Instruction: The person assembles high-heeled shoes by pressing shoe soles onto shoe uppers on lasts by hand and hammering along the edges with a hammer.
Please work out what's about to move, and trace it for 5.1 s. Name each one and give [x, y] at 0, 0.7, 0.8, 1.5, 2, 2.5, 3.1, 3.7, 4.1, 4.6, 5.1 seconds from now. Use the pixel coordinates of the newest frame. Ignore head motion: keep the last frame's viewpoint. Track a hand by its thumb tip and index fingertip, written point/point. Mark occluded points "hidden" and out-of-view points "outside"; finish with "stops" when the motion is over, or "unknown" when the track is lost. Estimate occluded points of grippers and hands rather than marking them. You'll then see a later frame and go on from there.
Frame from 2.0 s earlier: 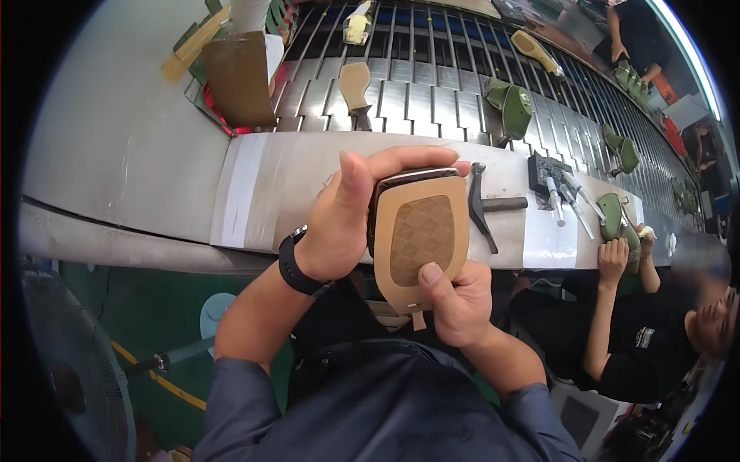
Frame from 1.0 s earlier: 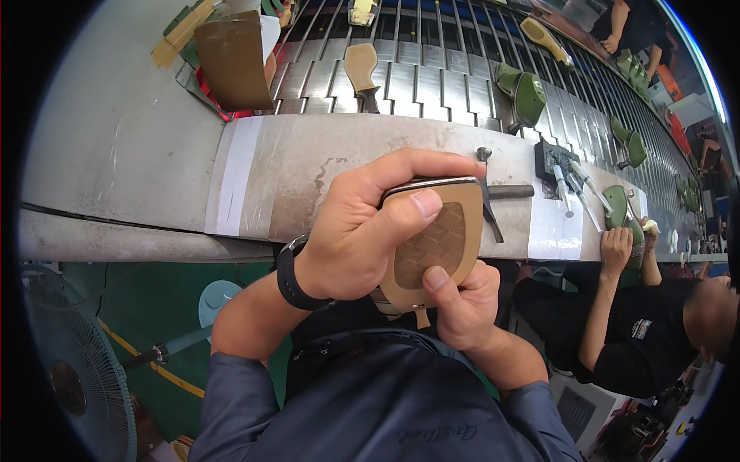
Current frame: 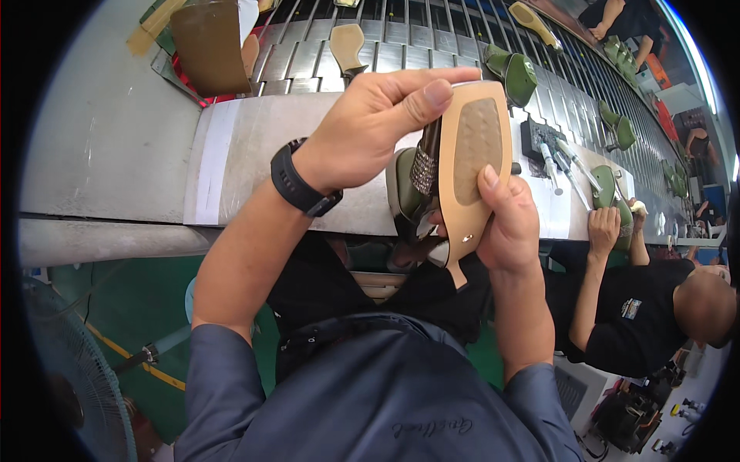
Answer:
high-heeled shoe with tan sole on green last: [457, 173] [409, 222] [388, 237] [327, 217] [344, 160] [371, 154] [359, 154] [421, 201] [379, 207] [366, 207] [363, 205]
left hand: [442, 77]/[473, 74] [374, 186]/[400, 148] [352, 203]/[374, 175] [308, 146]/[304, 128] [327, 59]/[349, 44] [363, 50]/[388, 39] [348, 52]/[373, 32] [313, 158]/[346, 149] [354, 111]/[387, 128] [313, 119]/[387, 134] [317, 117]/[385, 136]
right hand: [486, 163]/[445, 167] [433, 239]/[424, 265] [409, 255]/[411, 282] [352, 246]/[369, 257] [374, 170]/[370, 200] [384, 172]/[372, 199] [376, 182]/[388, 207] [505, 220]/[488, 196] [407, 200]/[412, 142] [393, 182]/[377, 156] [383, 179]/[371, 154]

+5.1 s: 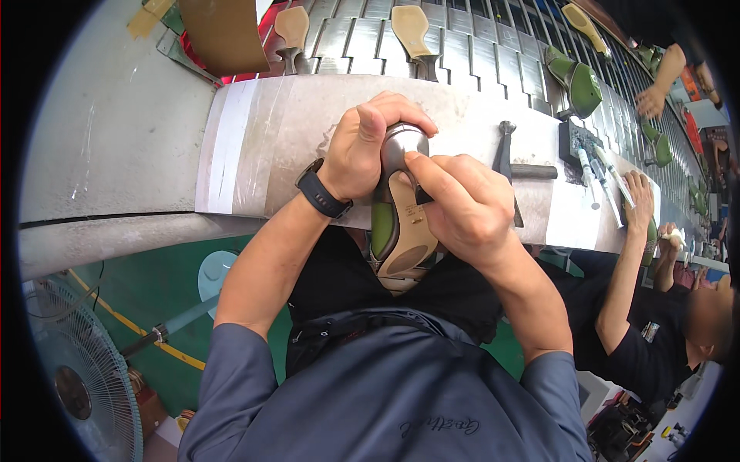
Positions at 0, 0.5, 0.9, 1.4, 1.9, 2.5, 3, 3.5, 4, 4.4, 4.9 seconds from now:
high-heeled shoe with tan sole on green last: [402, 206] [400, 187] [414, 187] [416, 191] [418, 189] [416, 188] [398, 157] [374, 169] [372, 170] [374, 167] [374, 163]
left hand: [361, 107]/[427, 130] [421, 73]/[441, 102] [447, 82]/[447, 98] [450, 84]/[447, 101] [450, 83]/[448, 96] [447, 83]/[447, 96] [339, 113]/[349, 96] [375, 195]/[357, 176] [373, 180]/[362, 180] stops
right hand: [424, 178]/[416, 152] [427, 131]/[423, 114] [434, 126]/[444, 112] [417, 130]/[424, 119] [427, 155]/[459, 172] [425, 189]/[453, 184] [401, 166]/[426, 132] [400, 185]/[403, 163] [396, 184]/[405, 169] [398, 177]/[410, 171] [395, 176]/[399, 160]

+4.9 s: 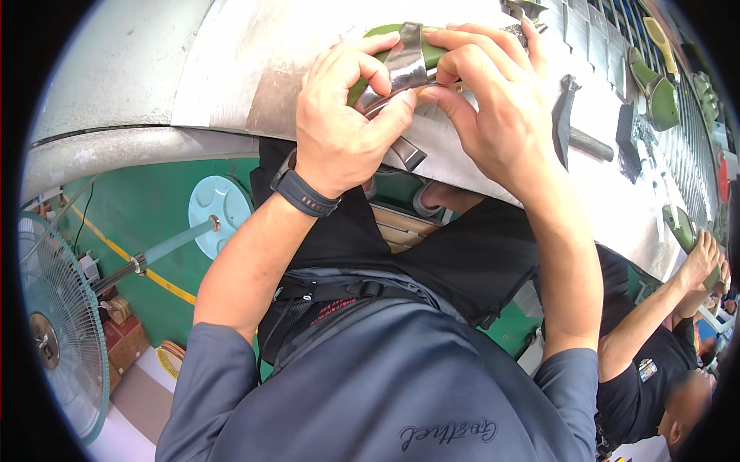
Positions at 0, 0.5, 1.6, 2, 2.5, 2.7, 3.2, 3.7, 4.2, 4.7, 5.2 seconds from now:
high-heeled shoe with tan sole on green last: [407, 67] [424, 63] [465, 63] [457, 63] [464, 63] [463, 64] [458, 58] [459, 68] [455, 73] [451, 70] [418, 75]
dark cobbler's hammer: [569, 129] [569, 129] [572, 136] [556, 118] [579, 131] [588, 124] [607, 88] [601, 27] [592, 65] [572, 102] [499, 153]
left hand: [406, 90]/[383, 88] [408, 92]/[387, 67] [486, 74]/[488, 16] [473, 65]/[483, 23] [492, 60]/[493, 26] [491, 60]/[484, 23] [492, 65]/[485, 30] [484, 97]/[487, 25] [481, 94]/[485, 24] [481, 96]/[475, 26] [439, 104]/[482, 13]
right hand: [433, 91]/[445, 68] [461, 87]/[472, 25] [577, 152]/[568, 109] [561, 146]/[557, 91] [533, 112]/[541, 89] [537, 101]/[539, 85] [548, 70]/[540, 56] [546, 29]/[539, 26] [527, 72]/[524, 44] [508, 99]/[510, 61] [439, 113]/[470, 77]

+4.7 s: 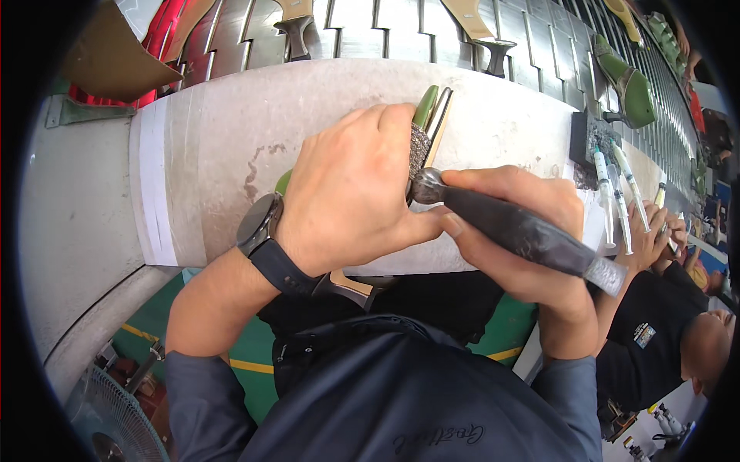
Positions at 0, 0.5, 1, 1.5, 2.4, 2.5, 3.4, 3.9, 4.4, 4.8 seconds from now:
high-heeled shoe with tan sole on green last: [395, 185] [365, 200] [352, 203] [358, 201] [371, 196] [369, 191] [368, 190] [368, 189] [359, 180] [218, 157]
dark cobbler's hammer: [515, 229] [444, 296] [427, 298] [428, 300] [526, 267] [540, 257] [572, 217] [511, 154] [503, 127] [507, 164]
left hand: [430, 199]/[412, 123] [392, 223]/[417, 101] [355, 197]/[350, 142] [362, 195]/[354, 142] [405, 190]/[378, 103] [416, 192]/[384, 98] [390, 191]/[376, 107] [392, 194]/[377, 108] [387, 187]/[369, 108] [325, 202]/outside
right hand: [453, 222]/[452, 178] [392, 252]/[413, 221] [389, 265]/[398, 231] [376, 287]/[374, 251] [490, 264]/[500, 203] [515, 248]/[525, 189] [616, 200]/[546, 142] [463, 102]/[433, 116] [480, 73]/[440, 85] [487, 129]/[477, 116]

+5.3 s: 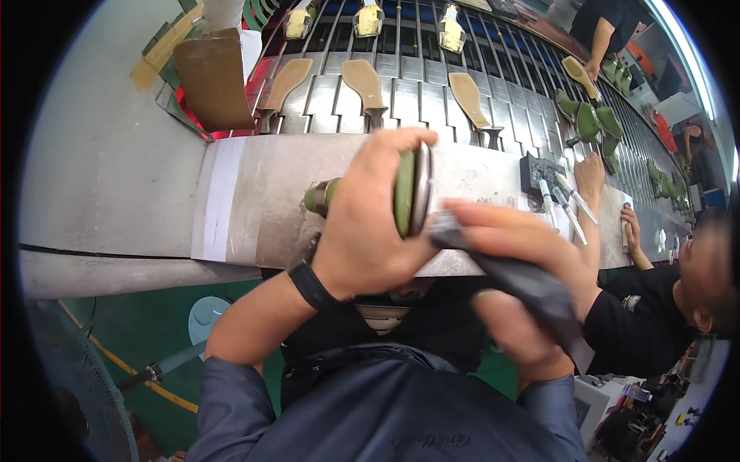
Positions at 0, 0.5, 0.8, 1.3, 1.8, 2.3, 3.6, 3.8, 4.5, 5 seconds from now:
high-heeled shoe with tan sole on green last: [395, 194] [353, 251] [343, 224] [348, 227] [345, 223] stops
dark cobbler's hammer: [515, 277] [499, 259] [441, 288] [435, 298] [422, 301] [428, 276] [416, 279] [415, 288] [435, 305] [422, 268]
left hand: [434, 213]/[425, 127] [413, 276]/[406, 213] [400, 283]/[342, 234] [389, 282]/[354, 242] [378, 274]/[361, 246] [387, 277]/[358, 246] [383, 278]/[369, 242] [380, 271]/[371, 239] [386, 288]/[346, 222] [367, 267]/[361, 243]
right hand: [473, 297]/[474, 232] [458, 279]/[438, 231] [415, 275]/[408, 258] [415, 290]/[405, 272] [399, 304]/[392, 278] [407, 284]/[400, 258] [400, 293]/[392, 262] [397, 300]/[389, 266] [412, 315]/[407, 281] [405, 282]/[402, 256]

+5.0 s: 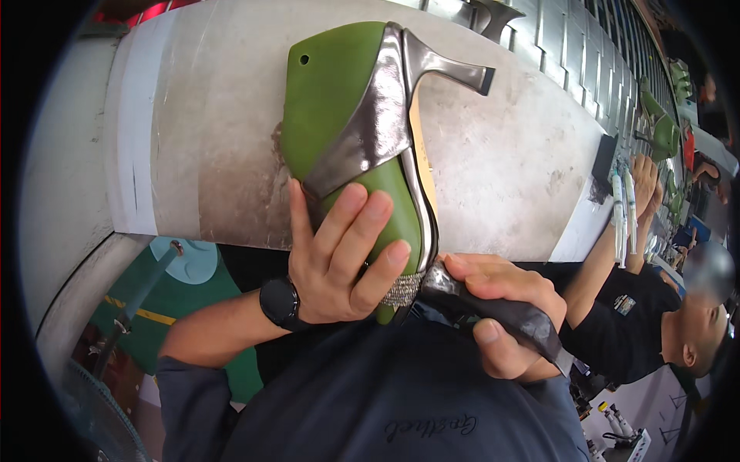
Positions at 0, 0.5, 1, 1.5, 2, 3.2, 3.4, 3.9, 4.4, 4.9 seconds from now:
high-heeled shoe with tan sole on green last: [370, 167] [365, 176] [374, 176] [372, 169] [370, 167] [374, 169] [376, 162] [376, 155] [521, 73] [592, 18]
dark cobbler's hammer: [499, 312] [525, 226] [539, 230] [518, 166] [519, 118] [564, 245] [528, 261] [511, 227] [517, 200] [517, 200]
left hand: [397, 254]/[404, 237] [391, 246]/[400, 232] [355, 213]/[370, 88] [362, 199]/[376, 95] [359, 172]/[368, 86] [394, 184]/[433, 167] [396, 181]/[436, 168] [380, 169]/[430, 156] [453, 209]/[456, 66] [392, 211]/[393, 166]
right hand: [467, 319]/[472, 276] [502, 227]/[477, 199] [501, 214]/[479, 198] [491, 144]/[473, 128] [473, 91]/[454, 90] [539, 236]/[530, 210] [485, 257]/[487, 230] [495, 208]/[499, 178] [504, 224]/[548, 118] [593, 27]/[610, 32]

